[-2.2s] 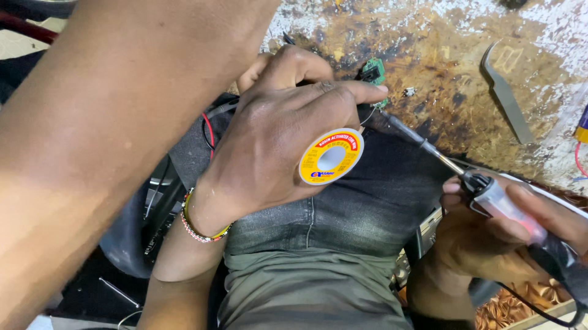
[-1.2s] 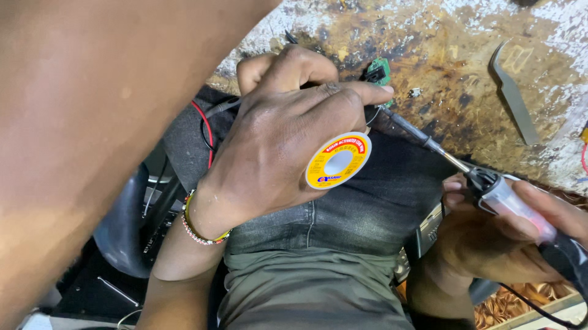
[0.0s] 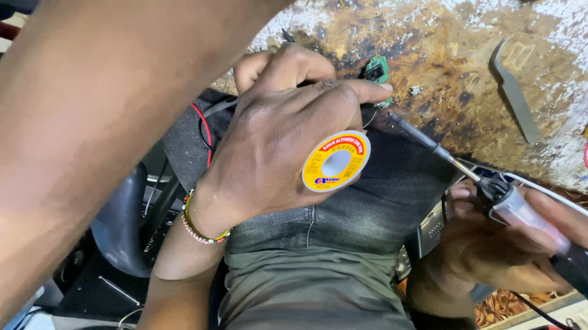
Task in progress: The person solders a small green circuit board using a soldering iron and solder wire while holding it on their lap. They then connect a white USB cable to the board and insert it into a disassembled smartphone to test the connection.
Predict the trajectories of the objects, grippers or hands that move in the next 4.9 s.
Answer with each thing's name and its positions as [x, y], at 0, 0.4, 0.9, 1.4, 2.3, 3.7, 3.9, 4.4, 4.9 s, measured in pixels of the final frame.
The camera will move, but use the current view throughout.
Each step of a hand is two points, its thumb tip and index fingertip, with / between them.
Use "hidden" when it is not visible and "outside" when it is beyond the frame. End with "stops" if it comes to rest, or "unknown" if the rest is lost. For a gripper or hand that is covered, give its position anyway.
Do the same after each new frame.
soldering iron: [493, 189] [492, 183] [488, 180] [496, 183] [536, 204] [479, 188] [476, 184] [473, 176] [473, 175]
yellow solder wire spool: [336, 162] [340, 159] [341, 159] [339, 159] [255, 192] [307, 165] stops
small green circuit board with black cable stub: [378, 76] [377, 76] [378, 75] [379, 76] [377, 79] [357, 123] stops
left hand: [354, 140]/[361, 118] [348, 133]/[358, 127] [349, 129]/[358, 129] [363, 126]/[353, 128] [326, 151]/[306, 152] [333, 126]/[331, 142] [330, 124]/[331, 139] stops
right hand: [557, 233]/[544, 199] [534, 193]/[521, 185] [545, 220]/[546, 194] [559, 219]/[549, 193] [569, 275]/[568, 228] [528, 180]/[469, 196] [513, 183]/[463, 199] [531, 226]/[523, 186] [531, 224]/[520, 182]

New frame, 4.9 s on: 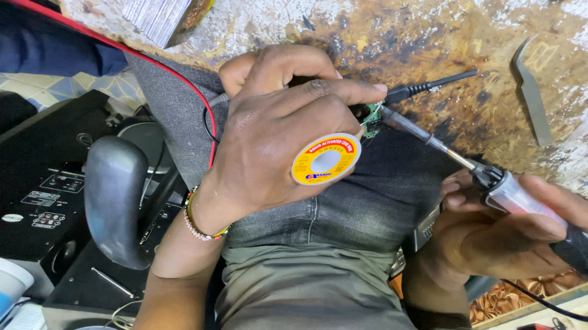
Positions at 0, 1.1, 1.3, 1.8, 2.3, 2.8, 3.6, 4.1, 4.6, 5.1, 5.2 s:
soldering iron: [489, 178] [486, 178] [485, 178] [492, 181] [547, 205] [567, 233] [446, 270] [417, 271] [410, 266] [417, 267] [416, 279]
yellow solder wire spool: [326, 160] [324, 161] [325, 161] [324, 163] [317, 164] [346, 13] [353, 23] stops
left hand: [348, 118]/[347, 135] [342, 119]/[343, 133] [344, 117]/[343, 134] [340, 117]/[341, 135] [352, 126]/[351, 135] [419, 30]/outside [444, 325]/[431, 317] [413, 316]/[406, 308] [409, 315]/[400, 302] [413, 316]/[406, 304] [416, 328]/[403, 313]
right hand: [553, 230]/[535, 187] [553, 233]/[539, 189] [554, 232]/[537, 189] [560, 239]/[542, 192] [558, 273]/[548, 231] [550, 310]/[572, 274] outside outside outside outside outside

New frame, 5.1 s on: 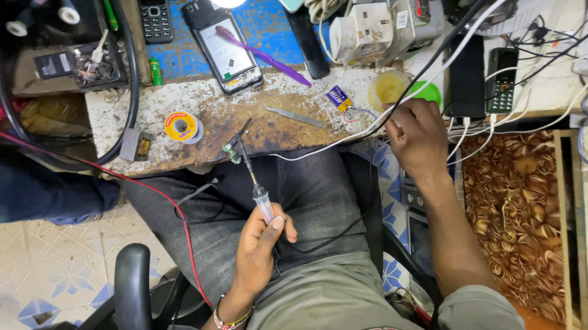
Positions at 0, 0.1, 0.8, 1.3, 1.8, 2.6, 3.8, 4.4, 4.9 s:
soldering iron: [259, 192] [259, 195] [273, 222] [235, 214] [226, 210] [254, 193] [263, 117] [376, 151] [317, 157]
small green circuit board with black cable stub: [231, 153] [231, 153] [231, 153] [231, 153] [231, 153] [231, 153] [252, 145] [256, 137] [256, 137]
green plastic lid: [424, 95] [427, 94] [400, 106] [400, 106] [400, 106] [400, 106] hidden hidden hidden
thin wooden flux stick: hidden hidden [303, 185] [265, 184] [237, 178] [242, 167] [210, 159] [234, 147] [232, 147]
left hand: [278, 220]/[285, 223] [279, 223]/[283, 228] [284, 236]/[300, 228] [254, 209]/[259, 195] [241, 209]/[247, 185] [228, 216]/[267, 189] [204, 165]/[200, 162] [233, 148]/[227, 148] [233, 148]/[227, 147]
right hand: [390, 116]/[393, 111] [399, 112]/[398, 116] [316, 198]/[326, 200] [269, 196]/[276, 199] [270, 260]/[269, 248] [279, 240]/[276, 224] [257, 145]/[255, 156] [380, 178]/[377, 149] [321, 157]/[325, 166]

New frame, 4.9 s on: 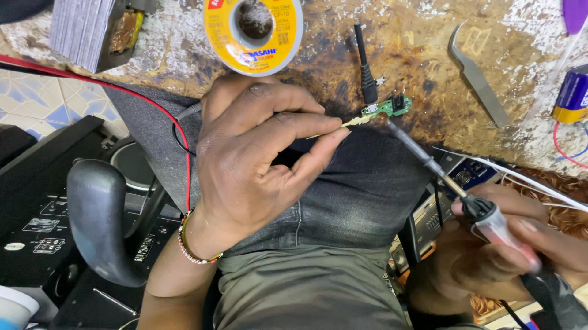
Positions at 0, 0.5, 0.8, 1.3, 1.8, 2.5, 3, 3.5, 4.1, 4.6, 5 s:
soldering iron: [478, 209] [470, 194] [468, 190] [472, 195] [464, 196] [463, 192] [471, 195] [514, 229] outside outside [554, 312]
left hand: [343, 124]/[335, 123] [343, 122]/[337, 122] [343, 120]/[337, 121] [342, 122]/[337, 122] [344, 123]/[338, 124] [347, 124]/[338, 126] [347, 122]/[338, 126] [335, 129]/[326, 126] outside outside [339, 100]/[440, 54]
right hand: [521, 258]/[465, 211] [520, 238]/[512, 209] [522, 236]/[510, 208] [520, 211]/[478, 199] [509, 221]/[465, 207] [498, 200]/[447, 198] [490, 199]/[450, 194] [572, 259]/[522, 245] outside outside outside/[540, 300]

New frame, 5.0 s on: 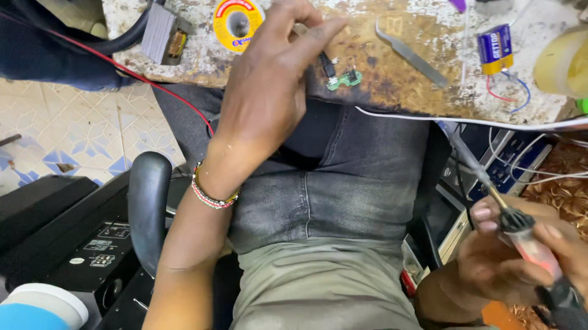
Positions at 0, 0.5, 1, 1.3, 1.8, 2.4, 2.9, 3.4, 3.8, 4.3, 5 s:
soldering iron: [515, 223] [442, 141] [445, 139] [427, 130] [433, 138] [419, 130] [450, 155] [435, 144] [423, 134] [421, 133] [416, 123]
small green circuit board with black cable stub: [345, 80] [345, 69] [325, 78] [324, 79] [326, 86] stops
left hand: [300, 68]/[346, 24] [314, 78]/[308, 71] [300, 99]/[295, 78] [301, 98]/[292, 82] [302, 104]/[290, 88] [301, 101]/[290, 87] stops
right hand: [536, 285]/[510, 222] [462, 171]/[476, 148] [466, 152]/[449, 152] [452, 141]/[446, 131] [452, 138]/[447, 139] [445, 125]/[439, 141] [464, 130]/[458, 155] [443, 130]/[446, 151] [445, 129]/[467, 131] [432, 127]/[454, 125] [437, 118]/[449, 124]

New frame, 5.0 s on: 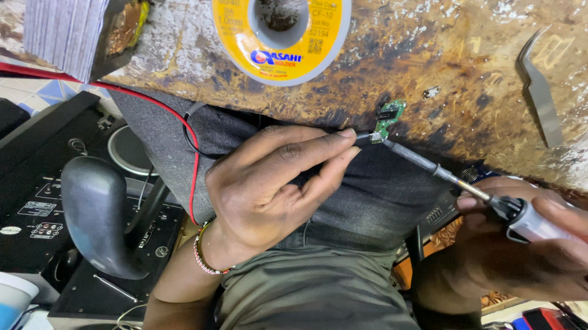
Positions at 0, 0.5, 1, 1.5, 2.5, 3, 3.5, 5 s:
right hand: [574, 255]/[544, 212] [573, 275]/[512, 226] [572, 270]/[548, 210] [571, 270]/[546, 209] [573, 269]/[543, 213] [569, 274]/[549, 210] [570, 272]/[538, 210] [567, 270]/[547, 205]

